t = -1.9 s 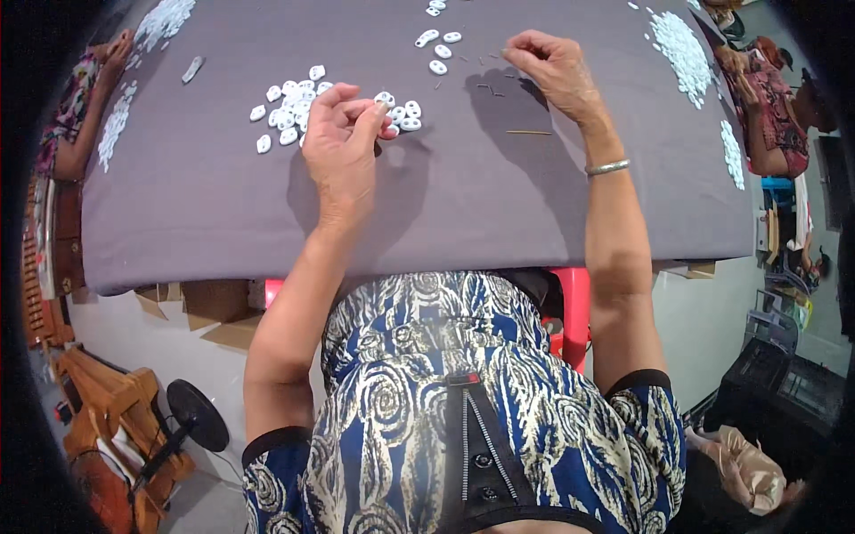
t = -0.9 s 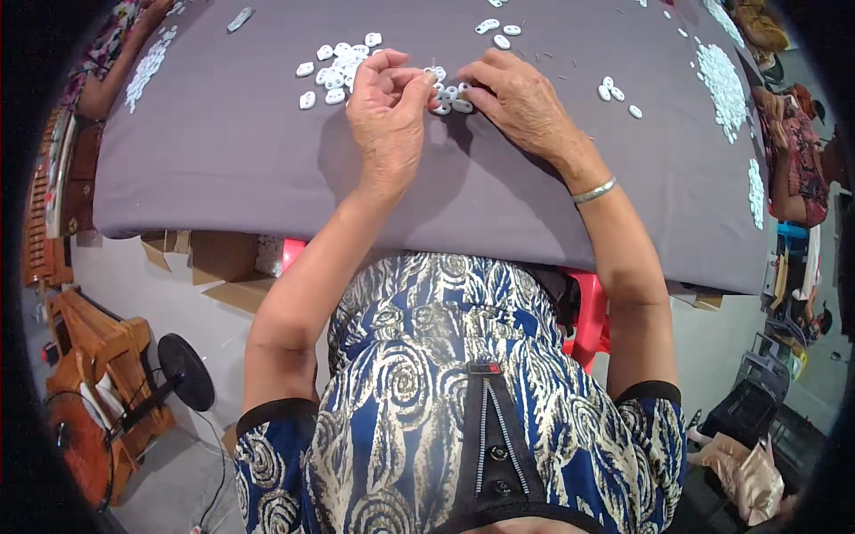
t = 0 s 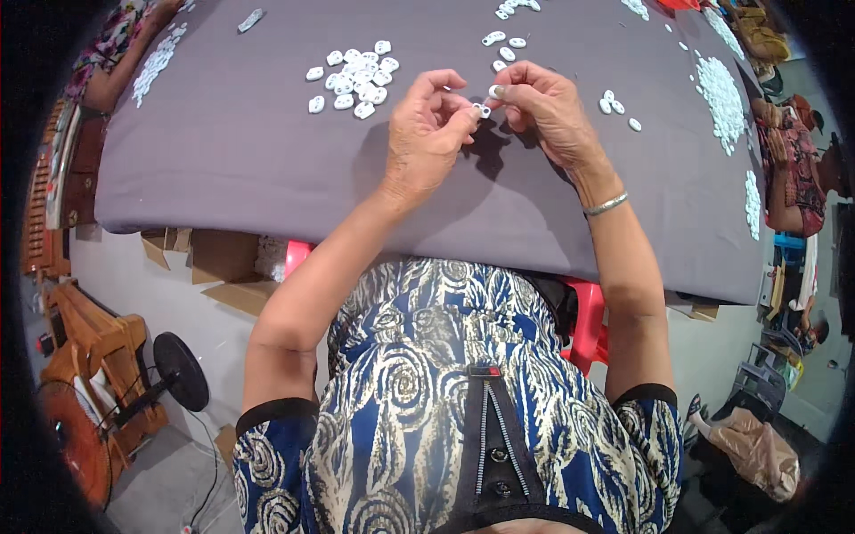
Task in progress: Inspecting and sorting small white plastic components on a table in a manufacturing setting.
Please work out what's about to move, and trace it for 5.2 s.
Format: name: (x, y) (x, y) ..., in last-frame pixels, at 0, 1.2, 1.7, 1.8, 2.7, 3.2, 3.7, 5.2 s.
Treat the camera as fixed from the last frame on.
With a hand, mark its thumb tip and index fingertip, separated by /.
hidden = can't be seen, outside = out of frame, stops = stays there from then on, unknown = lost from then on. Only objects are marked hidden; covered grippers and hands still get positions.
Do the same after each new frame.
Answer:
white oval two-hole plastic piece: (482, 111) (479, 110) (472, 111) (472, 111) (443, 91) (448, 96) (447, 103) hidden
white oval plastic cover piece: (496, 91) (483, 89) (474, 99) (473, 99) (452, 93) (453, 96) hidden hidden
left hand: (475, 109)/(463, 82) (473, 109)/(460, 82) (470, 107)/(455, 81) (470, 108)/(455, 82) (439, 105)/(436, 79) (445, 108)/(442, 79) (450, 105)/(449, 78) (424, 99)/(428, 78)
right hand: (500, 88)/(498, 86) (492, 86)/(481, 84) (483, 94)/(474, 92) (482, 98)/(473, 97) (463, 104)/(464, 88) (458, 129)/(463, 101) (458, 129)/(457, 104) (433, 125)/(453, 120)

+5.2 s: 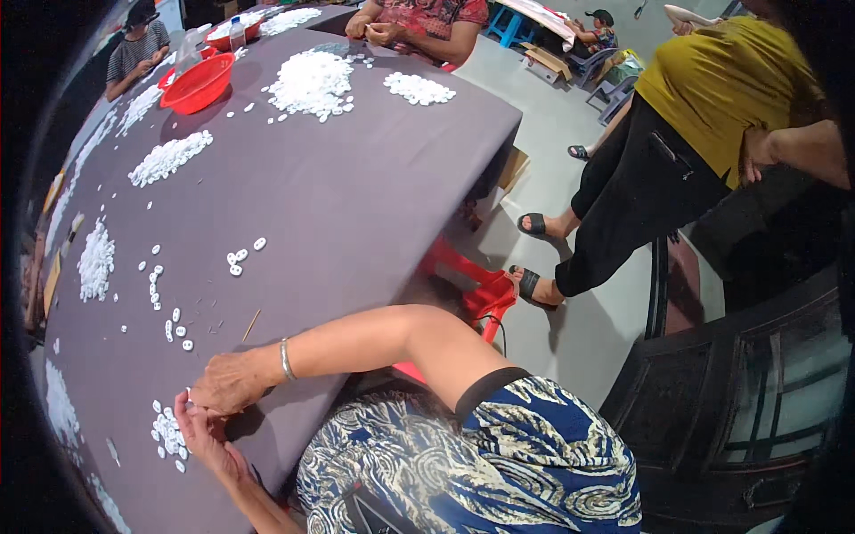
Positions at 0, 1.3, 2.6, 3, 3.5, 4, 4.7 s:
white oval two-hole plastic piece: hidden hidden hidden hidden (197, 364) (204, 368) (189, 409)
left hand: (196, 408)/(186, 391) (166, 390)/(171, 380) unknown
right hand: (212, 417)/(215, 398) (203, 415)/(197, 404) (202, 377)/(208, 374) (190, 393)/(196, 374) (197, 373)/(206, 357) (208, 373)/(207, 361) (192, 410)/(186, 398)

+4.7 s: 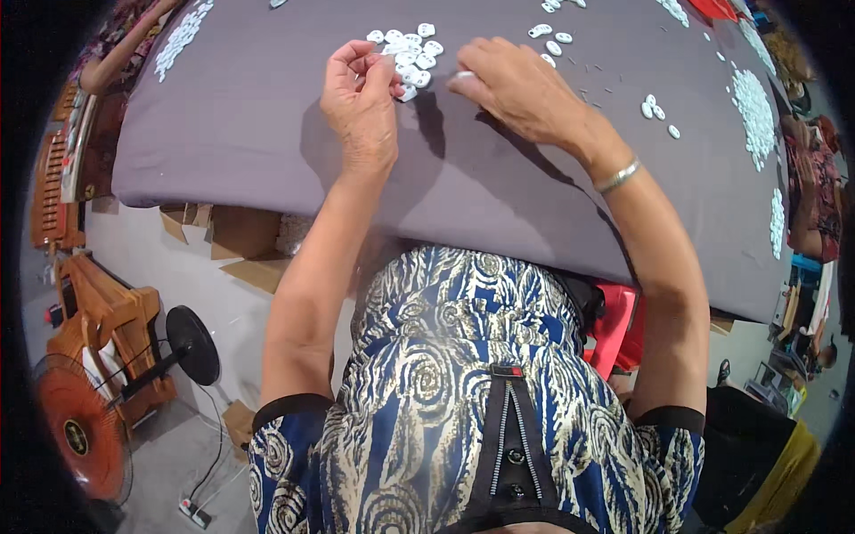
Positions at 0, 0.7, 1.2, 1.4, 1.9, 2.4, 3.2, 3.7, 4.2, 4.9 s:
white oval two-hole plastic piece: (489, 107) (511, 111) (504, 126) (502, 123) (500, 121) (506, 129) (470, 108) (470, 108) (470, 108) (516, 100)
white oval plastic shell: (553, 47) (553, 47) (553, 47) (553, 47) (553, 47) (553, 47) (553, 47) (552, 50) (545, 90) hidden
white oval plastic cover piece: (534, 32) (534, 32) (534, 32) (534, 32) (534, 32) (534, 32) (534, 32) (531, 36) (528, 69) (532, 98)
left hand: (390, 56)/(370, 45) (473, 93)/(470, 80) (490, 120)/(494, 95) (495, 120)/(501, 96) (501, 116)/(513, 124) (504, 129)/(505, 124) (452, 91)/(449, 78) (457, 92)/(454, 80) (462, 90)/(459, 80) (519, 107)/(509, 75)
right hand: (469, 82)/(477, 70) (514, 120)/(521, 104) (508, 132)/(505, 116) (508, 135)/(506, 113) (600, 103)/(607, 98) (597, 91)/(602, 91) (599, 52)/(600, 50) (533, 31)/(537, 28) (531, 67)/(540, 68) (542, 89)/(539, 95)

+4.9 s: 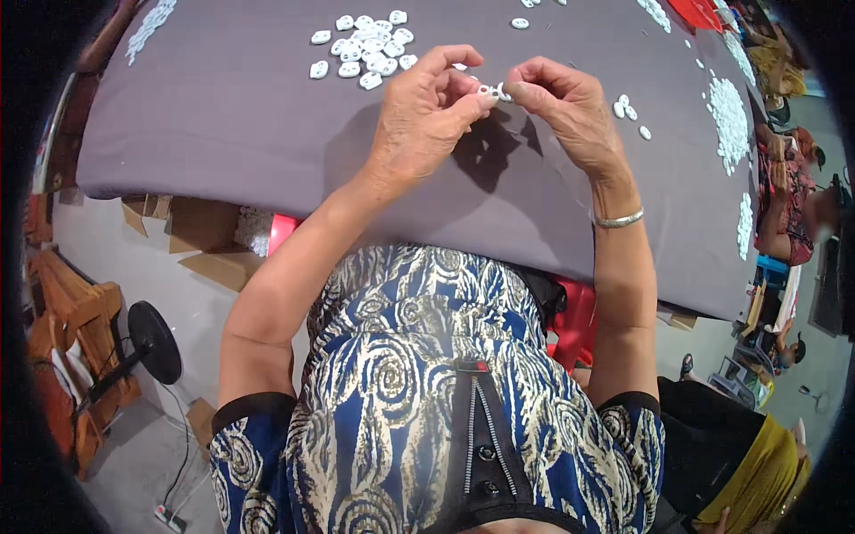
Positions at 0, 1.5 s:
white oval two-hole plastic piece: (486, 92) (489, 113)
white oval plastic cover piece: (504, 91) (496, 112)
right hand: (515, 83)/(510, 88) (495, 109)/(480, 103)

